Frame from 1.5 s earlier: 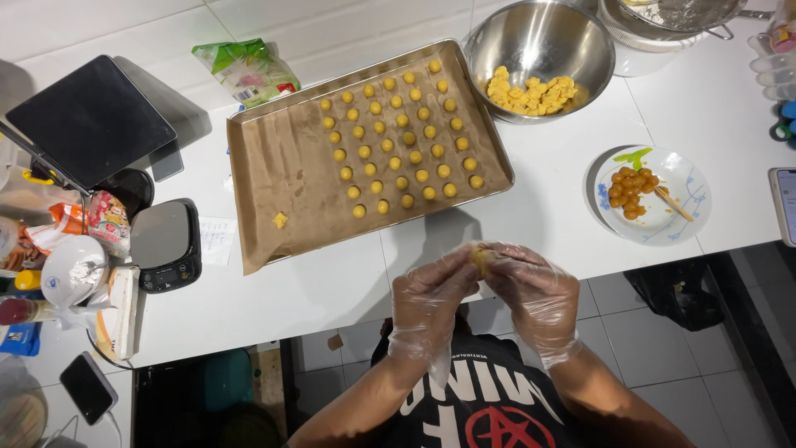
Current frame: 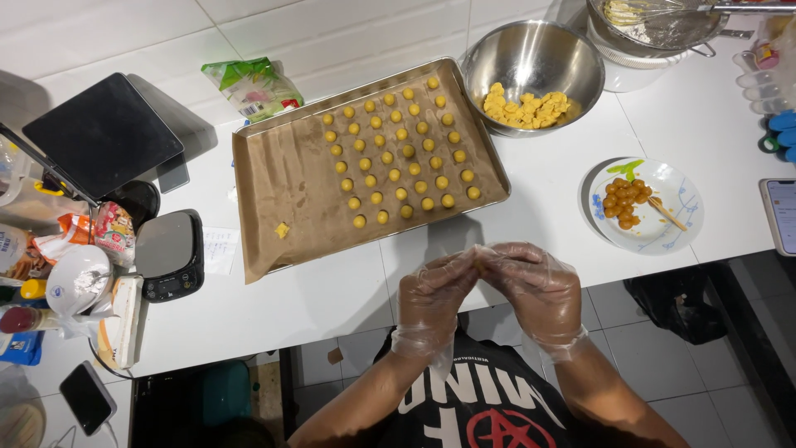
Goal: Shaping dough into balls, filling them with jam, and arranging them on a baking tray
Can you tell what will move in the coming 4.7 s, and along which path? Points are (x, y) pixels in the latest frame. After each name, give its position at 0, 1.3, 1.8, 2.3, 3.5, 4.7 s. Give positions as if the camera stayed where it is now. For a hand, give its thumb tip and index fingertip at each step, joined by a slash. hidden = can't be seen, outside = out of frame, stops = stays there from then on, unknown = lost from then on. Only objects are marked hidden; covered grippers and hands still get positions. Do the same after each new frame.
left hand: (489, 270)/(477, 245) (408, 269)/(472, 239) (389, 313)/(350, 263) (222, 287)/(290, 231) (110, 287)/(177, 268) (116, 265)/(161, 249)
right hand: (476, 275)/(482, 262) (475, 268)/(465, 220) (410, 333)/(439, 234) (253, 337)/(249, 264) (103, 383)/(111, 289) (98, 369)/(105, 265)

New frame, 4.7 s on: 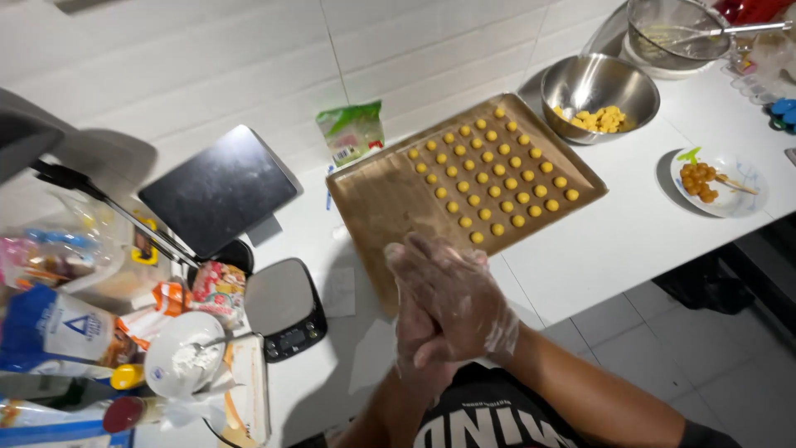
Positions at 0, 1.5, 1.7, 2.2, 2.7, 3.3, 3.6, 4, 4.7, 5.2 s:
yellow dough ball: hidden hidden hidden hidden (567, 232) (549, 243) (512, 255) (509, 264) hidden hidden
left hand: (376, 276)/(433, 247) (498, 231)/(549, 178) (492, 211)/(522, 171) (529, 193)/(540, 167) (535, 197)/(551, 170) (548, 198)/(540, 166) (511, 218)/(521, 185) (510, 227)/(529, 192) (564, 262)/(522, 167) (532, 200)/(591, 148)
right hand: (420, 376)/(388, 270) (604, 168)/(568, 151) (602, 204)/(588, 171) (659, 240)/(587, 175) (650, 209)/(621, 180) (554, 237)/(550, 230) (521, 254)/(514, 233) (532, 253)/(528, 234) (573, 279)/(528, 198) (643, 286)/(550, 191)

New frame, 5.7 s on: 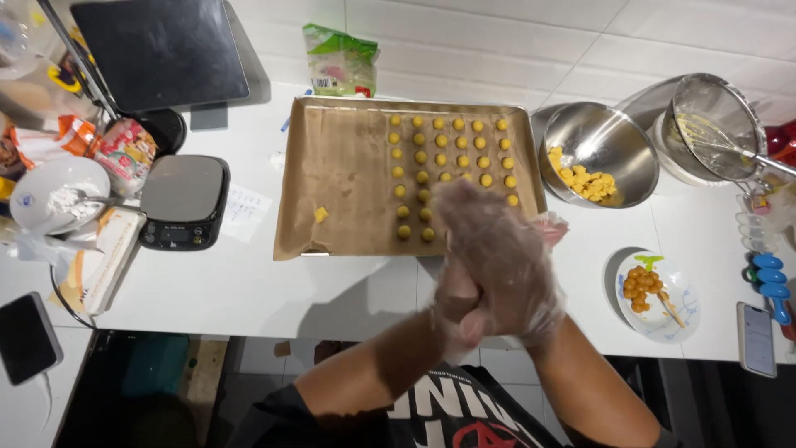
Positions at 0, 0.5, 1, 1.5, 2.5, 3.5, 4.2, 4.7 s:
yellow dough ball: hidden hidden hidden (403, 218) (402, 268) (408, 283) (401, 278) (409, 274)
left hand: (441, 239)/(530, 206) (392, 256)/(450, 209) (345, 196)/(406, 172) (394, 161)/(452, 165) (409, 209)/(462, 203) (421, 244)/(455, 194) (416, 235)/(456, 192) (422, 228)/(464, 190)
right hand: (465, 354)/(454, 210) (416, 342)/(413, 199) (347, 342)/(327, 193) (385, 294)/(383, 168) (414, 284)/(420, 262) (434, 281)/(441, 256) (426, 292)/(426, 264) (421, 296)/(434, 264)

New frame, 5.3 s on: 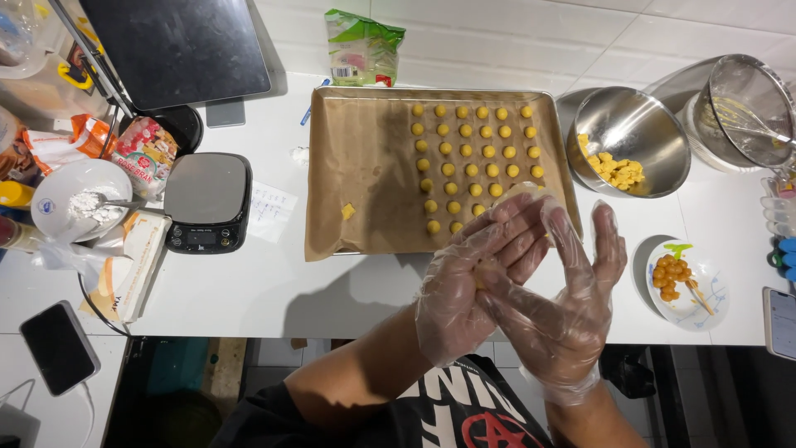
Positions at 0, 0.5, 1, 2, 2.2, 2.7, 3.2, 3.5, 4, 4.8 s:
left hand: (505, 222)/(534, 195) (495, 228)/(528, 207) (478, 222)/(532, 196) (464, 217)/(522, 197) (472, 207)/(522, 194) (472, 214)/(517, 194) (477, 221)/(516, 198) (480, 226)/(517, 197) (492, 230)/(528, 201) (530, 245)/(627, 232)
right hand: (485, 286)/(486, 278) (505, 295)/(523, 242) (490, 302)/(498, 275) (490, 297)/(494, 259) (520, 283)/(536, 238) (492, 282)/(490, 282) (491, 285)/(495, 286) (490, 283)/(492, 277) (535, 299)/(542, 254) (602, 369)/(577, 248)

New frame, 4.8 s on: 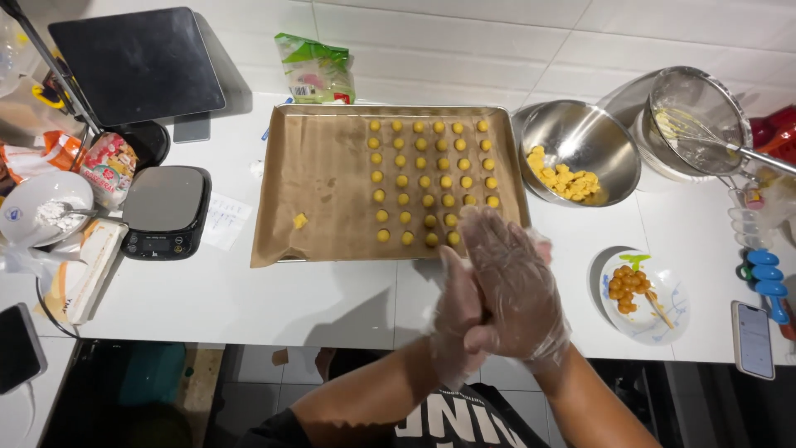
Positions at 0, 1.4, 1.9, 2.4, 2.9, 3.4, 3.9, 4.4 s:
yellow dough ball: hidden hidden hidden hidden (279, 254) (271, 258) (261, 242) (308, 179)
left hand: (420, 237)/(511, 223) (498, 337)/(534, 253) (434, 277)/(482, 227) (318, 240)/(377, 186) (301, 201)/(346, 205) (293, 199)/(355, 204) (259, 184)/(327, 177) (287, 199)/(340, 191)
right hand: (466, 353)/(454, 236) (517, 388)/(501, 270) (439, 362)/(457, 236) (304, 322)/(319, 199) (298, 282)/(317, 235) (277, 279)/(281, 245) (287, 263)/(295, 226) (290, 254)/(265, 226)

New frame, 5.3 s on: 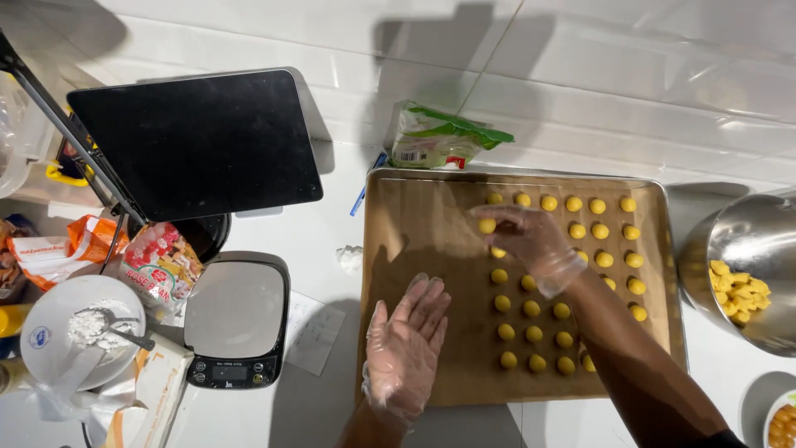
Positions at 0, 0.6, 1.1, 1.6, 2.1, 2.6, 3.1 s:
yellow dough ball: (486, 225) (466, 201) (470, 197) (469, 199) (466, 202) (465, 201) (465, 194)
left hand: (380, 301)/(425, 279) (351, 304)/(397, 282) (341, 310)/(387, 287) (336, 316)/(382, 294) (333, 318)/(379, 294) (331, 319)/(377, 295) (295, 328)/(341, 295)
right hand: (482, 243)/(473, 216) (478, 207)/(457, 188) (500, 191)/(486, 176) (471, 213)/(465, 182) (478, 202)/(454, 187) (471, 208)/(450, 184) (591, 235)/(596, 197)

